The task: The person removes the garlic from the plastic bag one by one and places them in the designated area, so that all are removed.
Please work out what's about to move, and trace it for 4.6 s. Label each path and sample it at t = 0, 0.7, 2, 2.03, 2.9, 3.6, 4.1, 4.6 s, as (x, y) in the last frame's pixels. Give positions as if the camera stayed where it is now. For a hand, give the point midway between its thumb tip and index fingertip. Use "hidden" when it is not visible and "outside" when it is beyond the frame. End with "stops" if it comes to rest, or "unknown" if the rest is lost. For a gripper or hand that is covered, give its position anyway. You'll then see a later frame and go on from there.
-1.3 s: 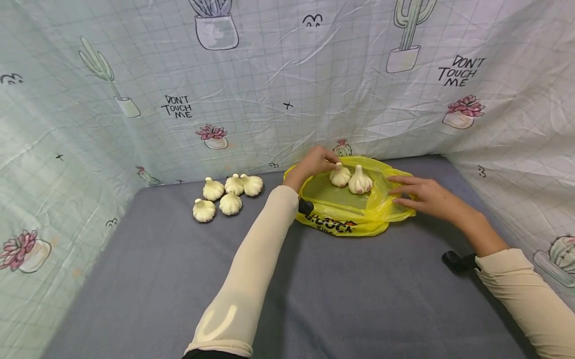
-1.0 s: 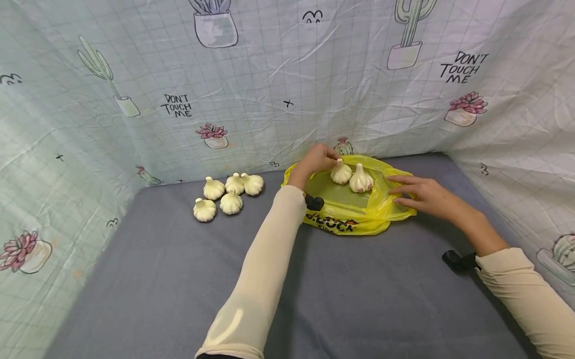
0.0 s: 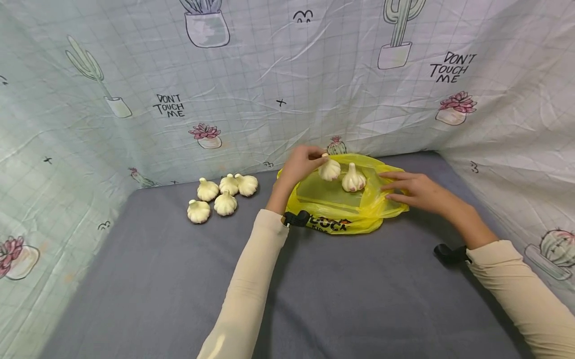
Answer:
white garlic bulb: (330, 170) (312, 169) (285, 174) (284, 174) (264, 182) (255, 186) (252, 191) (251, 195)
left hand: (327, 157) (309, 156) (281, 162) (280, 162) (260, 169) (252, 175) (250, 180) (248, 184)

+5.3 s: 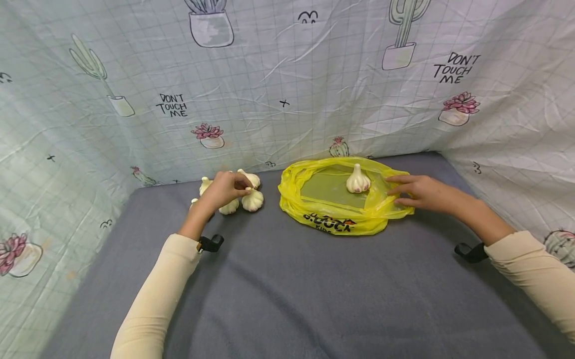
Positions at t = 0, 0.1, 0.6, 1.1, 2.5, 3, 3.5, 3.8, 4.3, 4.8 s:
left hand: (250, 191) (250, 191) (247, 192) (252, 191) (356, 167) (360, 169) (369, 174) (374, 176) (374, 180) (370, 179)

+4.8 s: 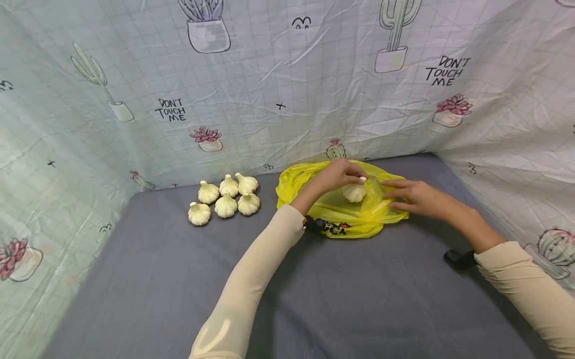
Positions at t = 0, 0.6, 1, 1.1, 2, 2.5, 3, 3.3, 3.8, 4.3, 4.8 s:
white garlic bulb with purple streaks: (354, 191) (333, 190) (318, 193) (315, 193) (281, 197) (261, 202) (240, 206) (234, 207) (216, 215) (203, 222) (195, 227)
left hand: (365, 180) (342, 177) (326, 180) (322, 180) (286, 184) (265, 190) (243, 193) (236, 196) (217, 204) (203, 210) (195, 216)
right hand: (386, 204) (384, 205) (383, 204) (383, 203) (383, 194) stops

